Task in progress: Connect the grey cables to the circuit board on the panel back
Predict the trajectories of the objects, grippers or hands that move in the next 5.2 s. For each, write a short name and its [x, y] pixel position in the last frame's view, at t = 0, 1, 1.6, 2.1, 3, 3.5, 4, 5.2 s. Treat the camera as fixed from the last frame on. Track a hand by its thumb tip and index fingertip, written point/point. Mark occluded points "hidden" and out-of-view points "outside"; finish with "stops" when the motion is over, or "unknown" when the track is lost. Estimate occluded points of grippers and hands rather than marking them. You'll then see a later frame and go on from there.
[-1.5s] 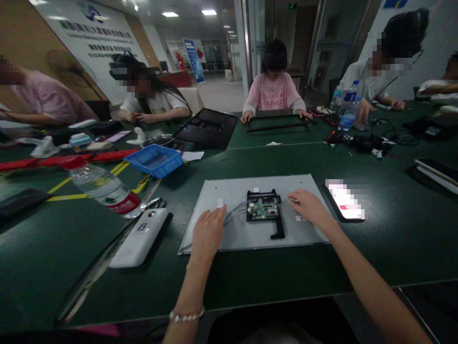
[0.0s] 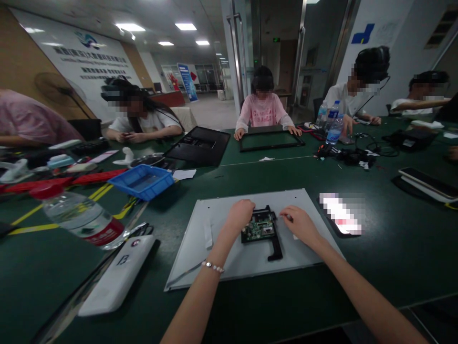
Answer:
left hand: [250, 209]/[252, 213] [250, 217]/[248, 202] [250, 218]/[249, 207] stops
right hand: [286, 217]/[280, 218] [291, 214]/[285, 212] [293, 214]/[287, 203] [292, 219]/[287, 214] [254, 206]/[252, 200] [254, 204]/[252, 204] [255, 213]/[251, 216] [330, 214]/[338, 192]

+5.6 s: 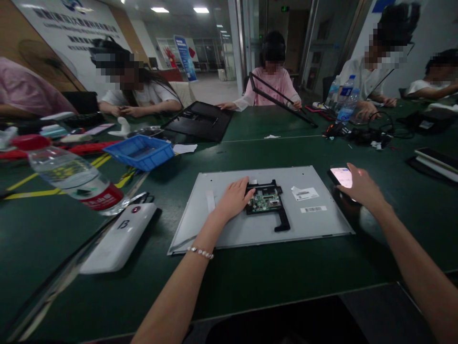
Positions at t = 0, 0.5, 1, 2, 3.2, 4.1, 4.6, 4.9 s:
long white tape strip: [210, 201] [210, 201] [210, 201] [210, 201] [219, 205] [227, 214] stops
small white tape piece: [294, 188] [295, 187] [295, 190] [284, 197] hidden hidden [282, 200] [282, 200]
left hand: [253, 191]/[252, 179] [253, 191]/[250, 179] [256, 189]/[255, 174] [279, 209]/[286, 203] [216, 192]/[217, 193] [222, 197]/[223, 195] [228, 217]/[226, 211] [227, 211]/[224, 210]
right hand: [339, 184]/[350, 164] [297, 191]/[298, 186] [296, 191]/[294, 192] [287, 201]/[283, 197] [276, 219]/[262, 200] [265, 236]/[253, 217] [237, 249]/[229, 233] [234, 248]/[229, 235]

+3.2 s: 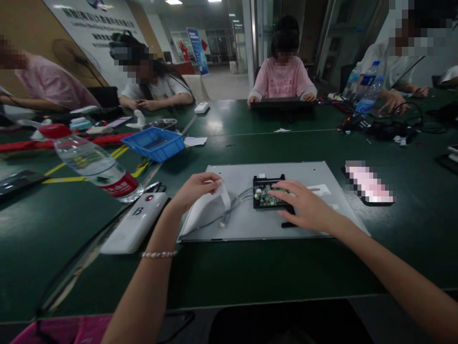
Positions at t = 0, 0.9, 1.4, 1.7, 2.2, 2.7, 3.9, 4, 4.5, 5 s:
long white tape strip: [225, 196] [233, 205] [233, 206] [232, 206] [233, 207] [232, 204] [231, 199] [231, 198] [228, 197] [223, 190]
left hand: [223, 183]/[223, 184] [228, 189]/[229, 186] [234, 209]/[232, 202] [233, 202]/[231, 201] [232, 203]/[230, 200] [233, 207]/[230, 199] [230, 188]/[228, 190] [229, 187]/[229, 186] [226, 187]/[229, 190] [219, 182]/[224, 173]
right hand: [282, 213]/[269, 193] [270, 229]/[258, 210] [241, 240]/[234, 225] [239, 240]/[234, 226] [240, 238]/[236, 229] [239, 237]/[236, 227] [240, 235]/[236, 229] [240, 233]/[234, 228] [240, 234]/[235, 229] [260, 207]/[252, 199]

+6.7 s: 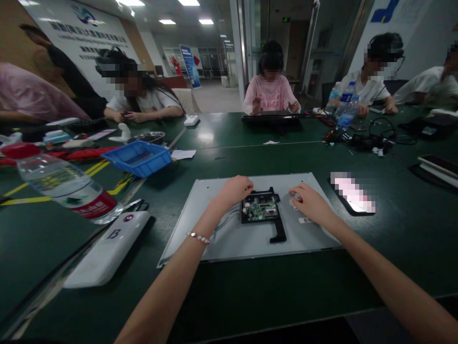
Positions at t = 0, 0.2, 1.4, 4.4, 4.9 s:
small white tape piece: [292, 195] [292, 195] [274, 186] [280, 186] [280, 186]
left hand: [252, 188]/[252, 190] [253, 183]/[252, 186] [253, 223]/[250, 185] stops
right hand: [294, 199]/[289, 194] [294, 199]/[289, 194] [270, 190]/[264, 186] unknown

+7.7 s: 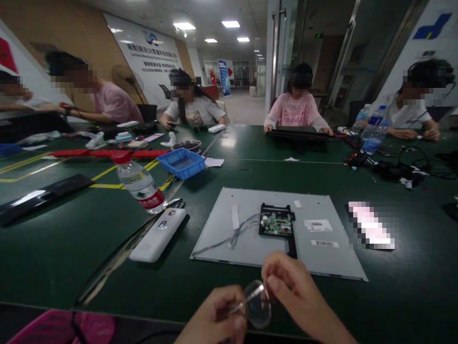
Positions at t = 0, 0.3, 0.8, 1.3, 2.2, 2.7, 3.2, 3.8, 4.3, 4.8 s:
small white tape piece: [298, 204] [298, 204] [298, 204] [297, 202] hidden hidden [304, 216] [300, 222] [296, 226] [297, 226]
eyeglasses: [252, 306] [182, 225] [189, 222] [187, 222] [183, 228] stops
left hand: [243, 311]/[242, 316] [189, 228]/[181, 232] [188, 230]/[183, 229] [186, 229]/[183, 231] [273, 231]/[271, 202] [272, 231]/[271, 203] [273, 231]/[272, 207] [274, 230]/[272, 206] [277, 229]/[283, 210] [289, 238]/[296, 231]
right hand: [268, 279]/[267, 283] [290, 230]/[281, 227] [304, 221]/[298, 218] [305, 211]/[298, 203] [287, 207]/[282, 207] [284, 211]/[280, 203] [311, 224]/[304, 217] [305, 224]/[301, 222] [300, 226]/[297, 224] [299, 228]/[294, 225]

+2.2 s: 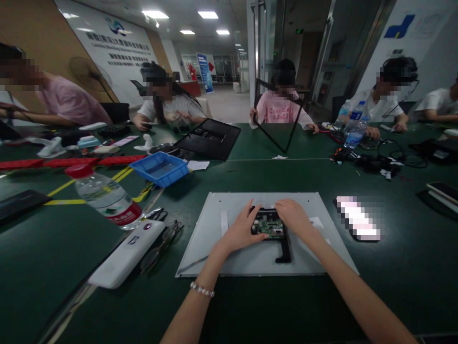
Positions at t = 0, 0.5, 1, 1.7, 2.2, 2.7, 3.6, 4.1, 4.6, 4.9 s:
small white tape piece: hidden hidden [297, 218] [293, 224] [290, 229] stops
left hand: [266, 237]/[262, 206] [265, 237]/[262, 207] [266, 236]/[263, 211] [267, 236]/[263, 210] [270, 234]/[275, 214] [282, 243]/[289, 235] [281, 244]/[290, 233] [277, 239]/[287, 224] [228, 215]/[229, 203] [227, 211]/[229, 210]
right hand: [279, 210]/[273, 210] [276, 214]/[271, 206] [303, 225]/[296, 218] [298, 226]/[294, 224] [293, 228]/[290, 227] [292, 231]/[287, 228] unknown

